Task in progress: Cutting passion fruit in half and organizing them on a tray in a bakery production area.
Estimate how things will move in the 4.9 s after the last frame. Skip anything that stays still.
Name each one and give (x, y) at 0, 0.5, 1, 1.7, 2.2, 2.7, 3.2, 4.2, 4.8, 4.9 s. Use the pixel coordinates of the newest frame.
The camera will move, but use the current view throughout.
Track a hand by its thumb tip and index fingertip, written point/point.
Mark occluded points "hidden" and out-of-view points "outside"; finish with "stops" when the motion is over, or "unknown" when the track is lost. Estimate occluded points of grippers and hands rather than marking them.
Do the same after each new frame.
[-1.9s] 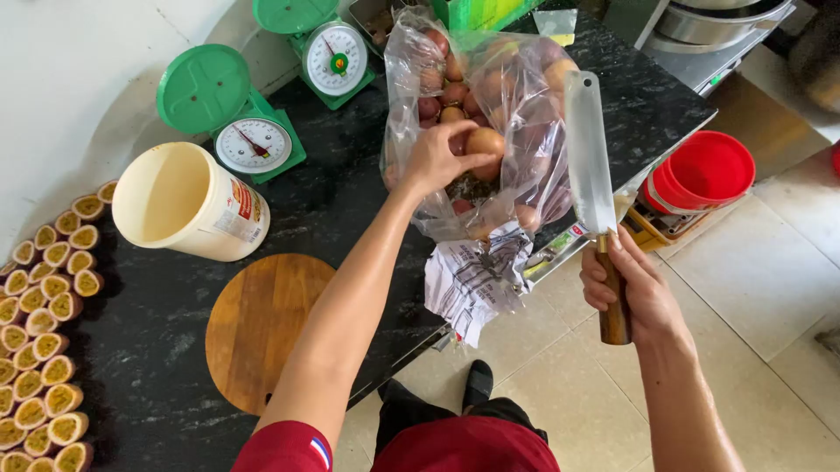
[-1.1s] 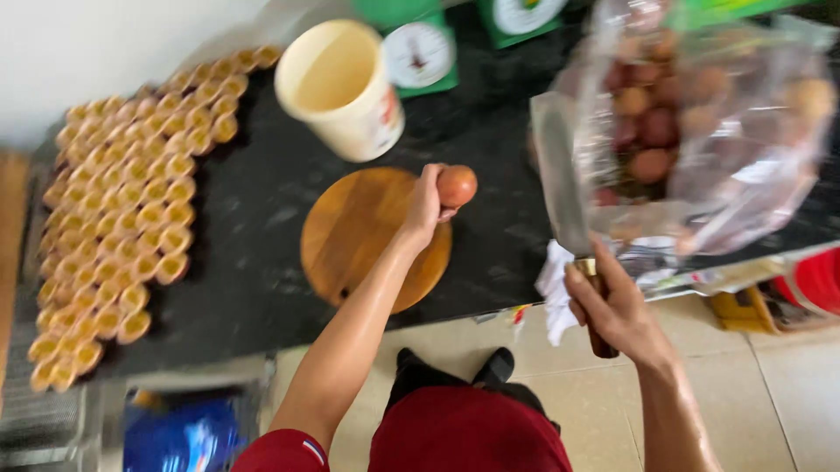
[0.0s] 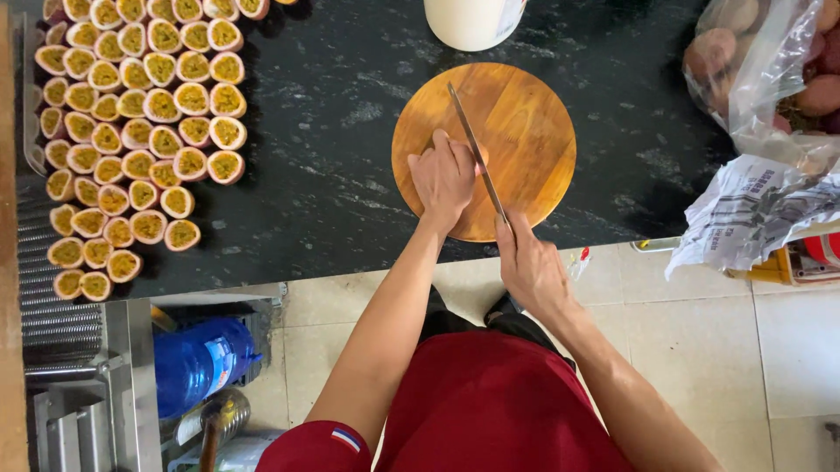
steel knife with wooden handle: (483, 174) (495, 202) (486, 198) (499, 194) (509, 206) (502, 187) (532, 178) (541, 178) (544, 179) (553, 179)
passion fruit half: hidden hidden hidden (443, 193) (277, 232) (186, 222) (74, 264) stops
passion fruit half: hidden hidden hidden (493, 182) (493, 182) (493, 182) (493, 182) (224, 184) (212, 197) (212, 197)
left hand: (458, 140)/(454, 149) (455, 134)/(448, 147) (449, 140)/(445, 151) (451, 189)/(417, 155) (340, 205)/(307, 185) (242, 212)/(199, 204) (266, 232)/(222, 213) (282, 175)/(241, 150) (282, 183)/(229, 144) (282, 183)/(233, 144)
right hand: (502, 227)/(505, 216) (511, 253)/(513, 233) (505, 245)/(503, 231) (521, 240)/(519, 226) (522, 244)/(525, 235) (511, 226)/(515, 232) (541, 222)/(544, 216) (545, 219)/(546, 224) (550, 219)/(551, 231) (557, 220)/(558, 228)

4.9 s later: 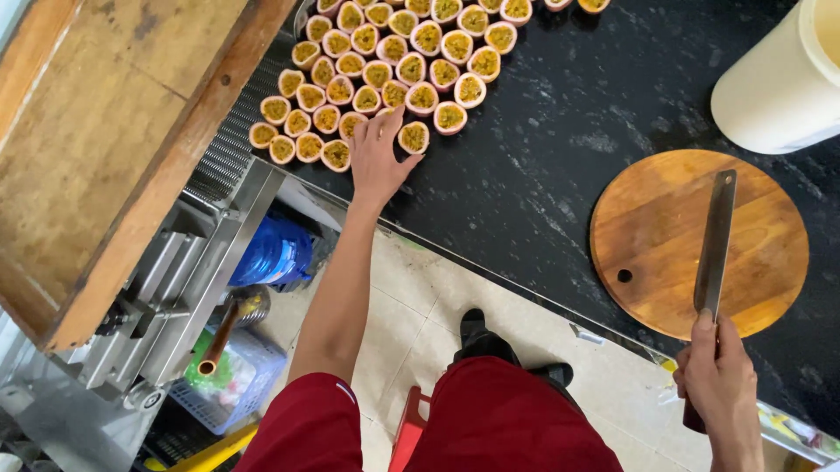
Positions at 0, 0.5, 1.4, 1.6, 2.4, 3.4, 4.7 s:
steel knife with wooden handle: (711, 273) (668, 250) (652, 248) (673, 266) (638, 237) (690, 243) (653, 252)
whole reddish-brown passion fruit: hidden hidden outside outside outside (643, 218) (636, 218)
left hand: (420, 160)/(400, 107) (467, 169)/(457, 150) outside outside outside (636, 197)/(620, 209) (630, 200)/(609, 217)
right hand: (701, 316)/(689, 323) (675, 304)/(672, 287) (654, 314)/(646, 285) (689, 308)/(669, 286) (658, 322)/(653, 311) (702, 300)/(697, 285) (662, 315)/(658, 294)

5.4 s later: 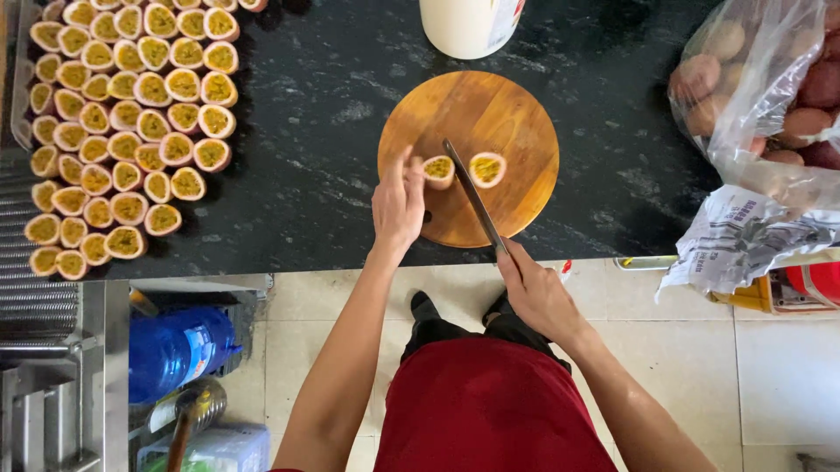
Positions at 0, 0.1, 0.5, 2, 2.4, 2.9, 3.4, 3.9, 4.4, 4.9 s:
steel knife with wooden handle: (480, 212) (476, 211) (463, 221) (476, 213) (503, 223) (489, 227) (500, 226) (501, 248) (486, 244) (474, 241)
whole tan-red passion fruit: hidden hidden hidden hidden hidden hidden hidden hidden (813, 212) outside
passion fruit half: (438, 170) (433, 171) (369, 206) (174, 239) stops
passion fruit half: (487, 169) (487, 169) (487, 169) (383, 174) (253, 208) (207, 218) hidden hidden hidden hidden
left hand: (410, 162)/(404, 145) (443, 177)/(418, 156) (403, 213)/(378, 180) (401, 176)/(369, 148) (269, 206)/(229, 199) (232, 216)/(185, 207) (171, 225)/(155, 223) (651, 235)/(652, 213) (815, 220)/(811, 206) outside
right hand: (502, 253)/(502, 239) (500, 256)/(500, 241) (486, 265)/(487, 242) (488, 251)/(491, 238) (511, 270)/(511, 260) (498, 267)/(499, 272) (524, 293)/(525, 261) (525, 296)/(517, 272) (504, 317)/(501, 289) (502, 316)/(497, 291)

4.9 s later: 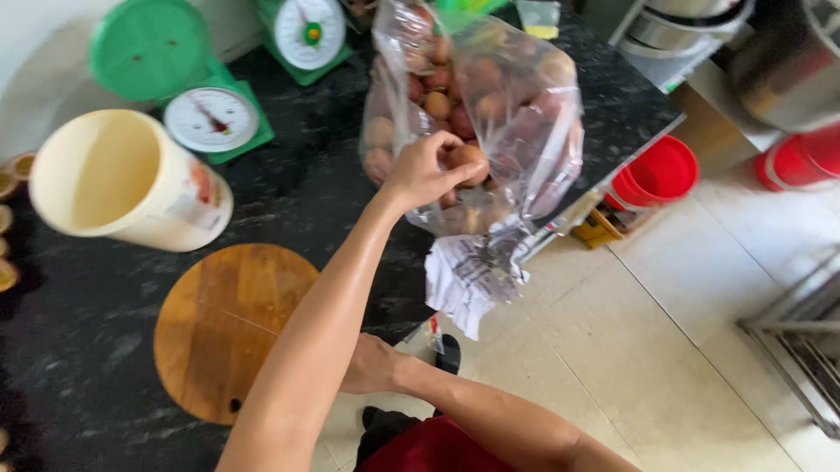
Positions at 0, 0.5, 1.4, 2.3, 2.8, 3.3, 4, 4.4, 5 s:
steel knife with wooden handle: (265, 329) (269, 352) (233, 319) (237, 351) (254, 356) (249, 369) (240, 383) (231, 373) (245, 355)
whole tan-red passion fruit: (467, 164) (152, 287) (218, 311) (217, 311) hidden hidden hidden hidden hidden
passion fruit half: hidden hidden hidden hidden (87, 367) (77, 438) outside outside outside
left hand: (478, 169)/(463, 156) (95, 286)/(141, 272) (195, 301)/(207, 312) (189, 307)/(201, 319) (175, 313)/(186, 318) (225, 375)/(187, 354) (79, 462)/(43, 446) (11, 469)/outside outside
right hand: (323, 378)/(313, 358) (305, 373)/(303, 352) (259, 353)/(267, 330) (267, 392)/(270, 364) (285, 388)/(290, 365) (277, 399)/(283, 372) (253, 418)/(269, 393) (244, 410)/(264, 388) (255, 391)/(275, 367)

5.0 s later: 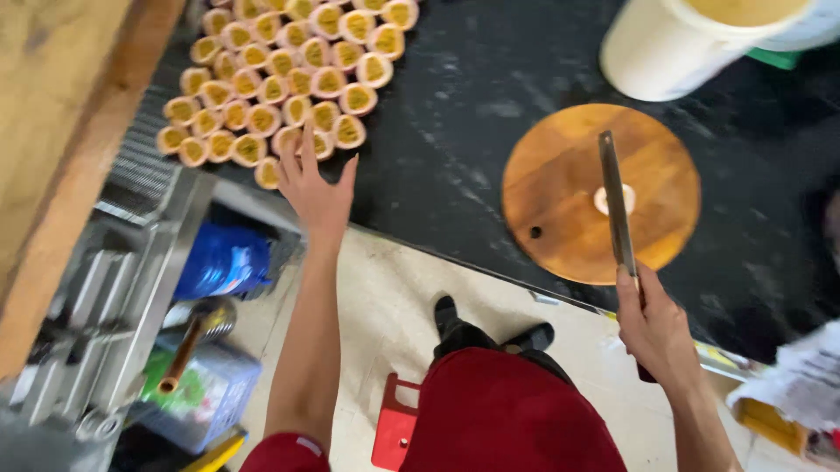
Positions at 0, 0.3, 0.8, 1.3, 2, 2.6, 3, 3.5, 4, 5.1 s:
steel knife with wooden handle: (621, 233) (641, 229) (552, 247) (616, 243) (607, 219) (587, 198) (597, 196) (605, 200) (594, 206) (610, 205)
whole dark red passion fruit: hidden hidden hidden hidden hidden hidden outside outside outside (568, 186)
passion fruit half: (614, 199) (614, 199) (446, 154) (299, 148) hidden hidden hidden hidden hidden (399, 204)
left hand: (353, 160)/(308, 127) (566, 216)/(559, 175) (461, 167)/(427, 131) (318, 150)/(279, 133) (308, 152)/(275, 135) outside outside outside outside (561, 164)/(548, 165)
right hand: (621, 273)/(623, 263) (642, 272)/(643, 261) (573, 289)/(562, 289) (615, 286)/(606, 301) (607, 268)/(603, 260) (609, 282)/(605, 274) (618, 289)/(612, 278) (625, 280)/(619, 268) (596, 286)/(597, 262) (620, 259)/(622, 242)

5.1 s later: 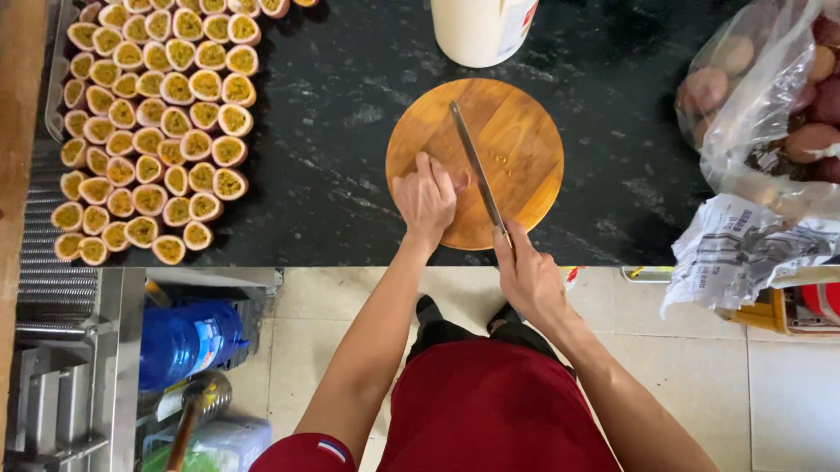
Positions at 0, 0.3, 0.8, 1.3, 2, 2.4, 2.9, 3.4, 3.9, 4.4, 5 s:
steel knife with wooden handle: (484, 190) (468, 185) (465, 186) (462, 189) (500, 206) (521, 209) (536, 199) (548, 200) (477, 223) (529, 204) (502, 197)
passion fruit half: hidden hidden hidden (446, 165) (397, 201) (283, 151) (241, 148) stops
passion fruit half: hidden hidden hidden (474, 174) (474, 174) (474, 174) (474, 174) (485, 177) (298, 172) (286, 166) (252, 195)
left hand: (438, 161)/(432, 164) (447, 162)/(445, 175) (448, 160)/(441, 176) (442, 159)/(436, 172) (444, 208)/(429, 170) (351, 159)/(323, 125) (339, 146)/(299, 113) (506, 191)/(500, 151) (327, 174)/(286, 147) (313, 172)/(274, 143) (339, 137)/(308, 112)
right hand: (500, 238)/(506, 222) (486, 236)/(491, 215) (480, 236)/(487, 214) (473, 227)/(479, 211) (520, 254)/(523, 235) (533, 249)/(537, 236) (544, 239)/(552, 230) (561, 238)/(561, 229) (499, 258)/(495, 268) (547, 237)/(545, 257) (527, 234)/(519, 225)

